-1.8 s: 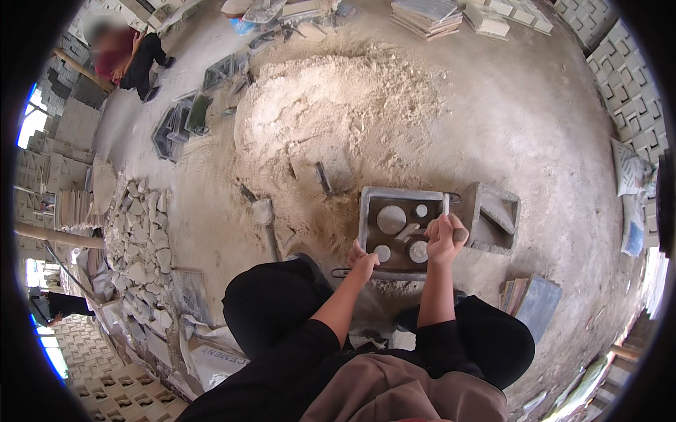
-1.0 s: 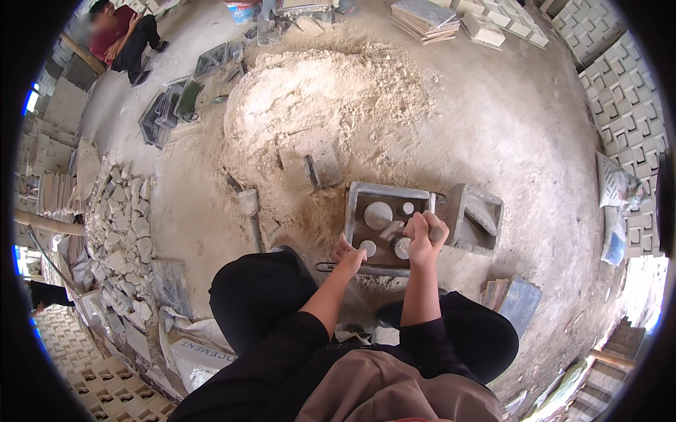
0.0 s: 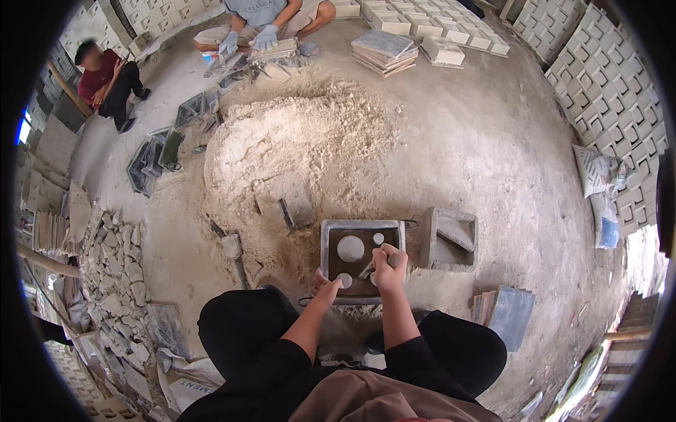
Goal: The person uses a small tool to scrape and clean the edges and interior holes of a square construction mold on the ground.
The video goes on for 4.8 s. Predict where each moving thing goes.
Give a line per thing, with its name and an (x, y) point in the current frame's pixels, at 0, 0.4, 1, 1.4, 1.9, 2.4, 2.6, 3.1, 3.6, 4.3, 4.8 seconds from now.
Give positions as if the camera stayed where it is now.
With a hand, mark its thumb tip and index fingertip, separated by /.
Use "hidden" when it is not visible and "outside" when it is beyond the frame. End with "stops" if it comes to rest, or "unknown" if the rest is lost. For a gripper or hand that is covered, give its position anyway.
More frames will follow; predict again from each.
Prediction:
small hammer-like tamping tool with wooden handle: (377, 264) (359, 269) (376, 267) (379, 265) (378, 262) (376, 264) (383, 263) (376, 264) (388, 258) (379, 260) (381, 260)
right hand: (377, 251)/(377, 264) (349, 263)/(358, 274) (371, 253)/(377, 269) (381, 245)/(382, 263) (383, 242)/(384, 260) (383, 250)/(384, 267) (398, 248)/(393, 265) (386, 244)/(384, 260) (405, 237)/(400, 255) (384, 238)/(382, 257) (391, 233)/(389, 254)

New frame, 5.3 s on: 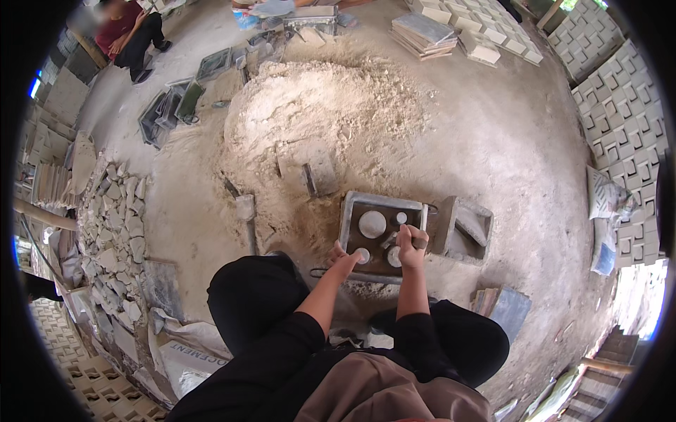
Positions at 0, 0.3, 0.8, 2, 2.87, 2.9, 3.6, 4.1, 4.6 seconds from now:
small hammer-like tamping tool with wooden handle: (401, 239) (404, 240) (417, 229) (424, 222) (429, 214) (428, 214) (429, 212) (428, 218) (429, 232)
right hand: (403, 224)/(403, 241) (401, 227)/(407, 243) (428, 212)/(424, 228) (438, 199)/(430, 213) (438, 201)/(437, 216) (439, 201)/(438, 215) (430, 198)/(431, 210) (426, 207)/(430, 217) (440, 215)/(437, 229)

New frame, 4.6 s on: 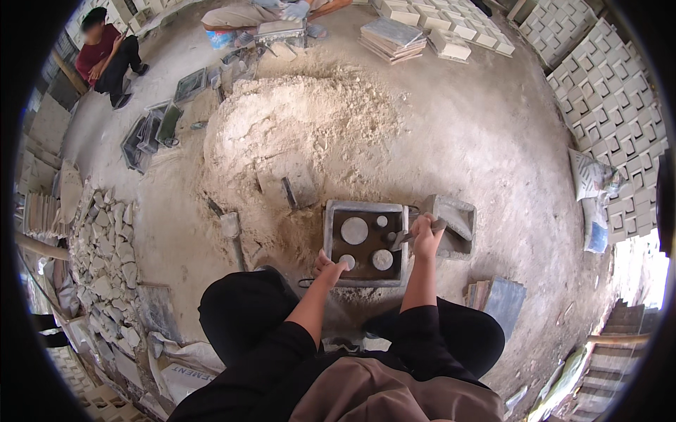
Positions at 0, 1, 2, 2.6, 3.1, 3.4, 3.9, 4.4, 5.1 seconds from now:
small hammer-like tamping tool with wooden handle: (415, 233) (403, 247) (397, 247) (390, 250) (384, 262) (382, 261) (384, 259) (387, 259) (377, 260)
right hand: (425, 215)/(423, 229) (414, 229)/(406, 245) (406, 228)/(403, 246) (391, 233)/(392, 250) (378, 248)/(383, 263) (380, 250)/(384, 262) (383, 246)/(386, 260) (389, 243)/(393, 258) (368, 247)/(371, 260)

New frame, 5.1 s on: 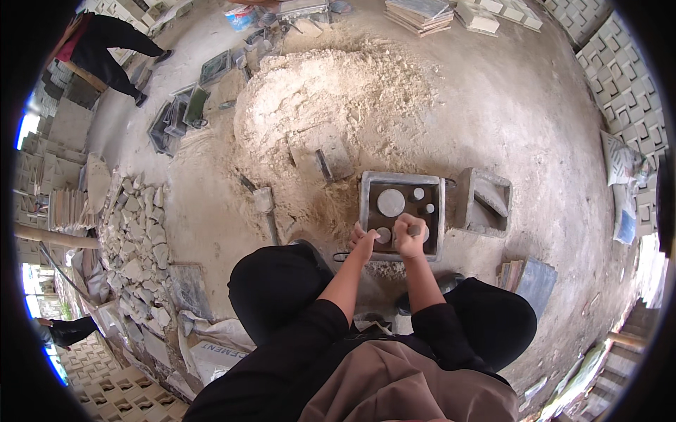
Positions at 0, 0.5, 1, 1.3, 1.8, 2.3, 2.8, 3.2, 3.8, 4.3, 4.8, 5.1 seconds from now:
small hammer-like tamping tool with wooden handle: (410, 232) (411, 233) (420, 231) (418, 230) (414, 213) (425, 207) (426, 200) (417, 188) (426, 196) (433, 207) (412, 206) (412, 215)
right hand: (402, 219)/(404, 233) (406, 216)/(408, 232) (417, 217)/(421, 232) (418, 215)/(419, 228) (415, 197)/(414, 208) (429, 192)/(429, 204) (426, 187)/(426, 198) (415, 179)/(415, 187) (424, 182)/(425, 192) (434, 194)/(434, 207) (417, 186)/(420, 199) (421, 196)/(418, 208)

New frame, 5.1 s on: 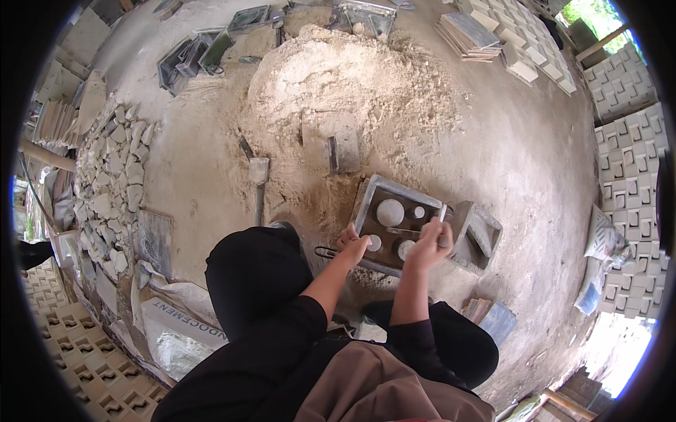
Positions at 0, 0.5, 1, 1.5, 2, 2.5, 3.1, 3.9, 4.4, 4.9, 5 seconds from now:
small hammer-like tamping tool with wooden handle: (416, 234) (407, 239) (399, 239) (395, 239) (406, 242) (386, 240) (411, 250) (403, 243) (406, 241) (412, 245) (409, 247)
right hand: (430, 219)/(424, 230) (424, 227)/(418, 246) (418, 227)/(403, 243) (403, 223)/(399, 240) (413, 220)/(408, 240) (397, 225)/(394, 244) (421, 226)/(409, 245) (423, 228)/(412, 248) (430, 220)/(423, 240) (433, 226)/(422, 239) (430, 228)/(420, 241)

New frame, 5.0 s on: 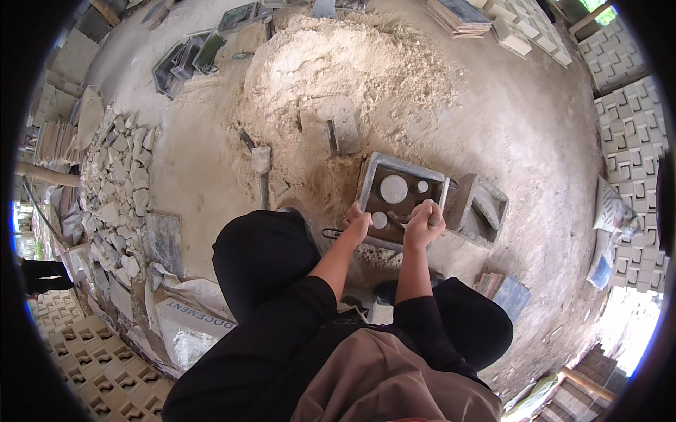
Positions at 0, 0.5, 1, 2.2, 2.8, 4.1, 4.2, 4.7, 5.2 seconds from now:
small hammer-like tamping tool with wooden handle: (411, 219) (418, 225) (416, 235) (425, 239) (419, 237) (411, 234) (404, 234) (412, 240) (426, 237)
right hand: (430, 199)/(421, 213) (442, 204)/(429, 218) (437, 216)/(427, 234) (427, 222)/(424, 240) (414, 221)/(413, 239) (402, 215)/(406, 237) (396, 217)/(400, 237) (411, 221)/(412, 237) (442, 221)/(441, 238)

